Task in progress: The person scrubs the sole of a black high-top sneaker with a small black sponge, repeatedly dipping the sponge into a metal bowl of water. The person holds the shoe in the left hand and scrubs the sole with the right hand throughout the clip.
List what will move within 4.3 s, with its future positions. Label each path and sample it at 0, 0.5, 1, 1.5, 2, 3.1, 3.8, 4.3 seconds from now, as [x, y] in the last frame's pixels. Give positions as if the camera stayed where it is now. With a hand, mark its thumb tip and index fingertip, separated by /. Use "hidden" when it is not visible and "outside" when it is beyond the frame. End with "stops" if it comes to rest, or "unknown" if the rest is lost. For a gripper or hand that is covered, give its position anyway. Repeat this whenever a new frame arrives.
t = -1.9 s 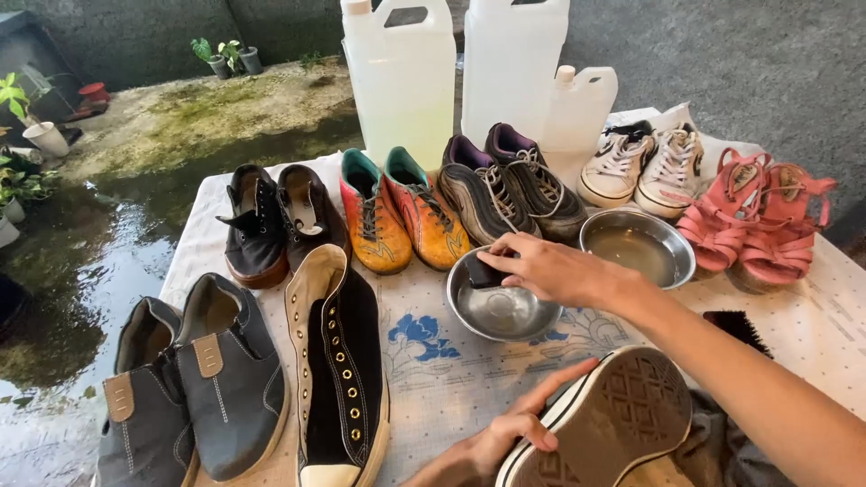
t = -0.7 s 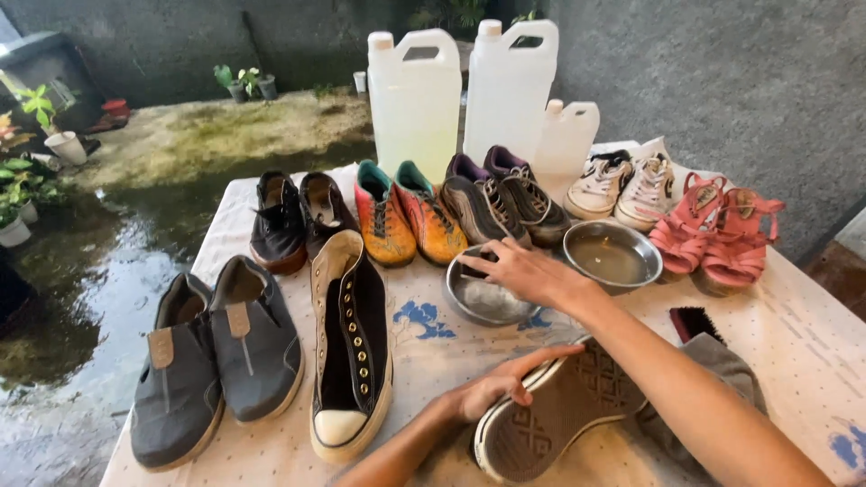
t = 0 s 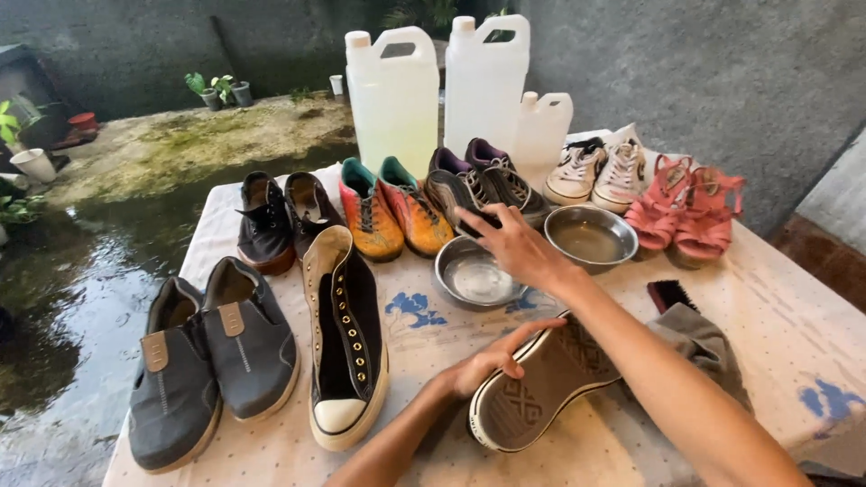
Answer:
small black scrubbing sponge: [484, 223] [488, 232] [490, 250] [487, 252] [493, 251] [494, 248] [494, 243] [493, 254]
right hand: [490, 238]/[456, 213] [488, 243]/[458, 222] [491, 286]/[466, 221] [469, 284]/[486, 225] [473, 283]/[483, 219] [475, 279]/[476, 230] [474, 264]/[485, 220] [473, 281]/[478, 237]

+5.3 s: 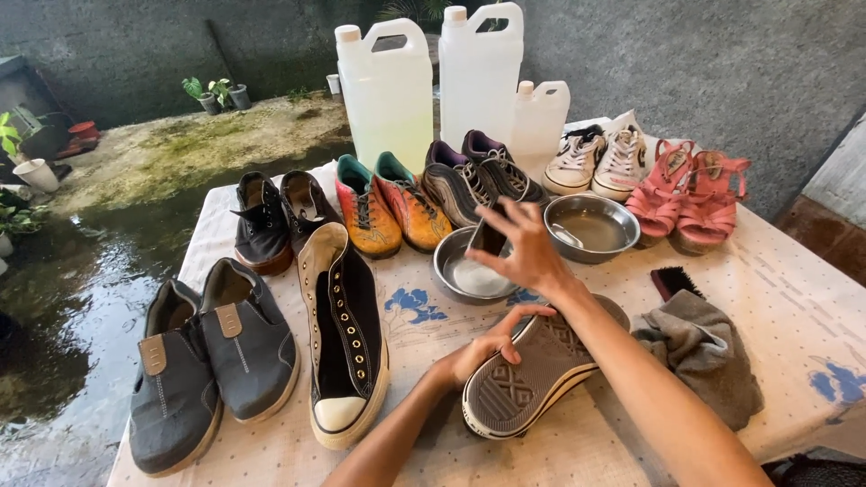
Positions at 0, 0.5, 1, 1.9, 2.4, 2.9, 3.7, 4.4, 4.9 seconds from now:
small black scrubbing sponge: [489, 237] [492, 242] [494, 228] [490, 240] [492, 236] [491, 236] [490, 242] [487, 255] [487, 248]
left hand: [516, 357]/[553, 311] [514, 362]/[554, 314] [520, 364]/[554, 321] [522, 358]/[552, 317] [522, 365]/[550, 327] [523, 365]/[550, 327] [522, 370]/[548, 333] [510, 353]/[551, 314] [511, 353]/[552, 314]
right hand: [466, 256]/[476, 212] [473, 267]/[478, 224] [471, 249]/[483, 205] [470, 264]/[476, 222] [467, 259]/[477, 216] [467, 255]/[475, 217] [470, 271]/[474, 231] [467, 281]/[471, 238] [465, 270]/[471, 229]

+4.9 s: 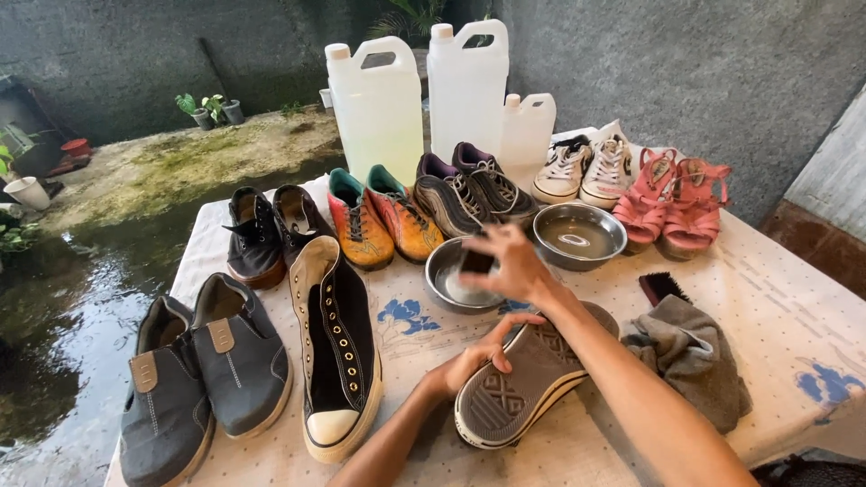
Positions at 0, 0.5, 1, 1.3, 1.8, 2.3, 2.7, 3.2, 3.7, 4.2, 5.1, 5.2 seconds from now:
small black scrubbing sponge: [478, 260] [512, 229] [574, 221] [573, 226] [574, 217] [580, 216] [579, 231] [580, 214] [580, 216] [586, 202] [596, 210] [597, 211]
right hand: [456, 282]/[462, 241] [488, 239]/[502, 205] [548, 230]/[575, 212] [545, 237]/[577, 217] [547, 224]/[575, 210] [553, 208]/[579, 215] [553, 244]/[584, 233] [551, 224]/[590, 202] [551, 225]/[592, 218] [556, 204]/[587, 193] [575, 198]/[591, 198] [578, 196]/[594, 199]

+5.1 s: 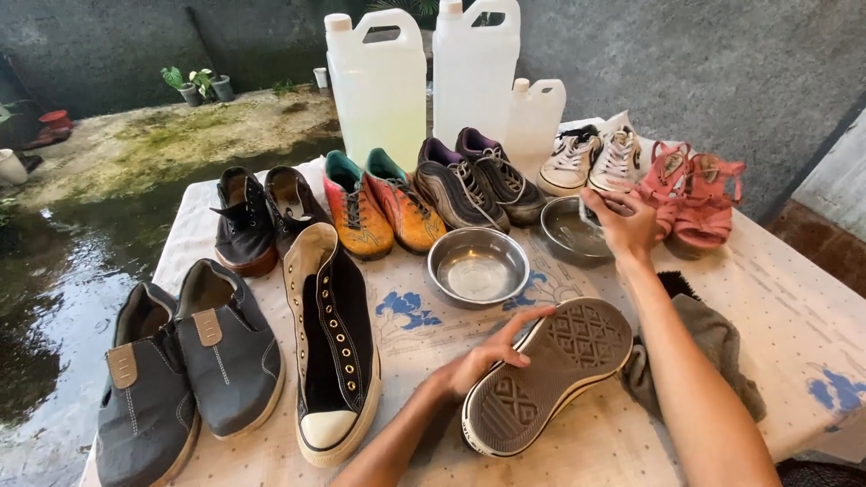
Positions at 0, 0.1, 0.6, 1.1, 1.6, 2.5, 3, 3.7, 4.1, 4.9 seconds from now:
left hand: [520, 359]/[556, 307] [520, 358]/[556, 308] [517, 363]/[556, 308] [517, 363]/[545, 294] [517, 362]/[539, 288] [520, 362]/[556, 312] [521, 363]/[554, 298] [519, 366]/[547, 290] [521, 362]/[559, 311] [520, 361]/[556, 309]
right hand: [586, 191]/[601, 191] [589, 188]/[604, 192] [590, 189]/[600, 194] [589, 190]/[598, 192] [588, 192]/[602, 190] [583, 197]/[637, 159] [578, 198]/[607, 185] [576, 198]/[604, 185] [585, 195]/[641, 164] [585, 191]/[630, 164]

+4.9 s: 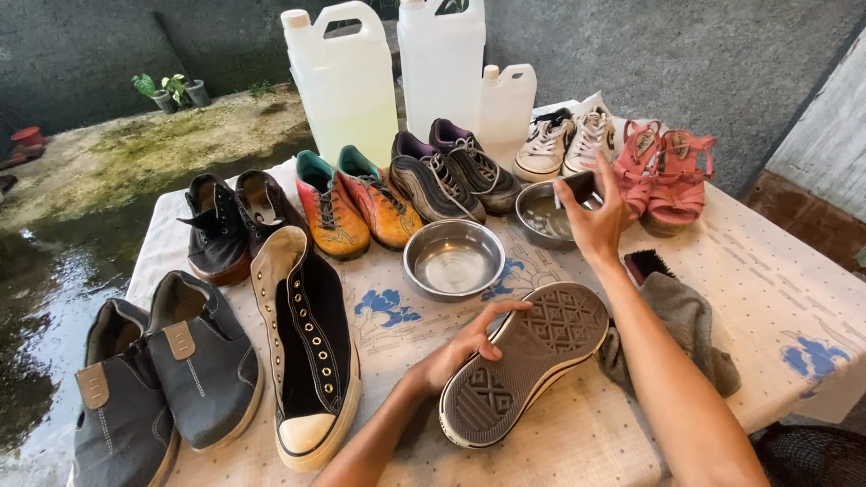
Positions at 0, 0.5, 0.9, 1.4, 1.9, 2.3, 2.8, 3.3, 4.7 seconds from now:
small black scrubbing sponge: [576, 188] [566, 192] [567, 185] [562, 182] [574, 168] [572, 176] [573, 188] [568, 229] [555, 278]
right hand: [556, 177]/[599, 146] [539, 190]/[561, 174] [538, 196]/[560, 173] [535, 194]/[548, 169] [546, 170]/[566, 146] [546, 178]/[560, 160] [544, 197]/[562, 172] [548, 231]/[554, 207] [529, 294]/[536, 253]

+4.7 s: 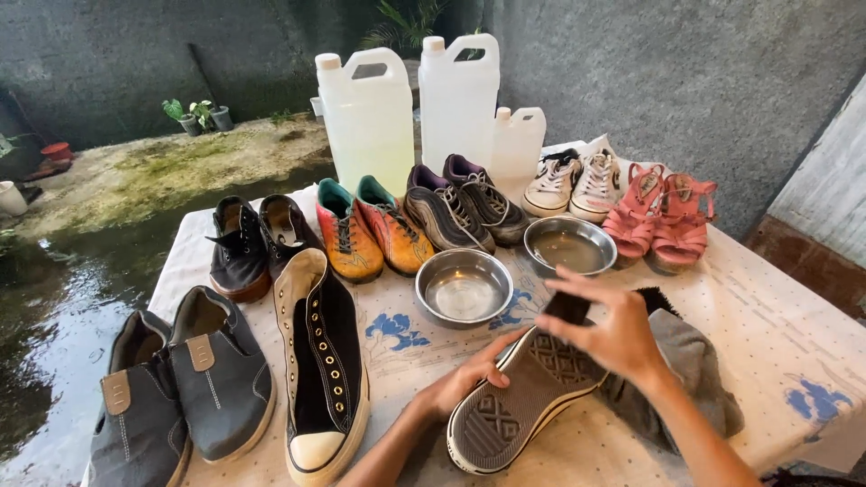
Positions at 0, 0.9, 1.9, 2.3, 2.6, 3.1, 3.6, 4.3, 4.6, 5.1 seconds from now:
black high-top sneaker: [529, 391] [530, 394] [531, 393] [532, 392] [532, 392] [525, 397] [528, 396] [526, 390] [522, 387] [510, 399]
small black scrubbing sponge: [564, 311] [585, 331] [580, 336] [583, 330] [584, 327] [560, 365] [584, 365] [582, 358] [568, 379] [594, 358]
left hand: [500, 377]/[530, 330] [506, 347]/[527, 324] [509, 351]/[530, 324] [504, 347]/[530, 327] [503, 343]/[531, 325] [511, 354]/[533, 325] [511, 361]/[533, 325] [501, 369]/[528, 324] [500, 366]/[527, 319] [488, 375]/[522, 326]
right hand: [539, 325]/[546, 286] [563, 332]/[569, 295] [561, 337]/[564, 304] [568, 327]/[571, 298] [561, 334]/[569, 295] [549, 385]/[543, 340] [571, 377]/[568, 330] [567, 366]/[569, 322] [560, 391]/[556, 341] [574, 365]/[581, 325]

